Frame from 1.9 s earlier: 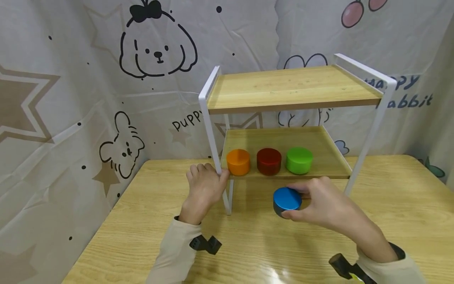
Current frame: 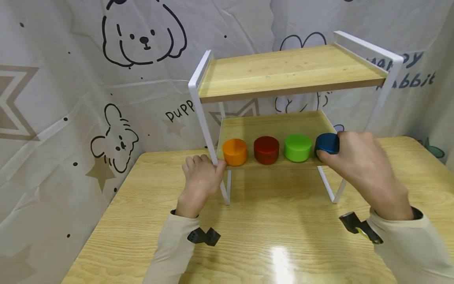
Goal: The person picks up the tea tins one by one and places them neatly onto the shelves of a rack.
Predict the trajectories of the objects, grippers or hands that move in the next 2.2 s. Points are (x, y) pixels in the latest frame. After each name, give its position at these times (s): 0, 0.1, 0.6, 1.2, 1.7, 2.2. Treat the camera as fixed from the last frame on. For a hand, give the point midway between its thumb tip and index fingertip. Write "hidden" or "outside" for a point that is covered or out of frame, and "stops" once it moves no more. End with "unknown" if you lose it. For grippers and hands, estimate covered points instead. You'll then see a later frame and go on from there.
right hand: (328, 156) (329, 155) (325, 156) (328, 153) (337, 160) (328, 198)

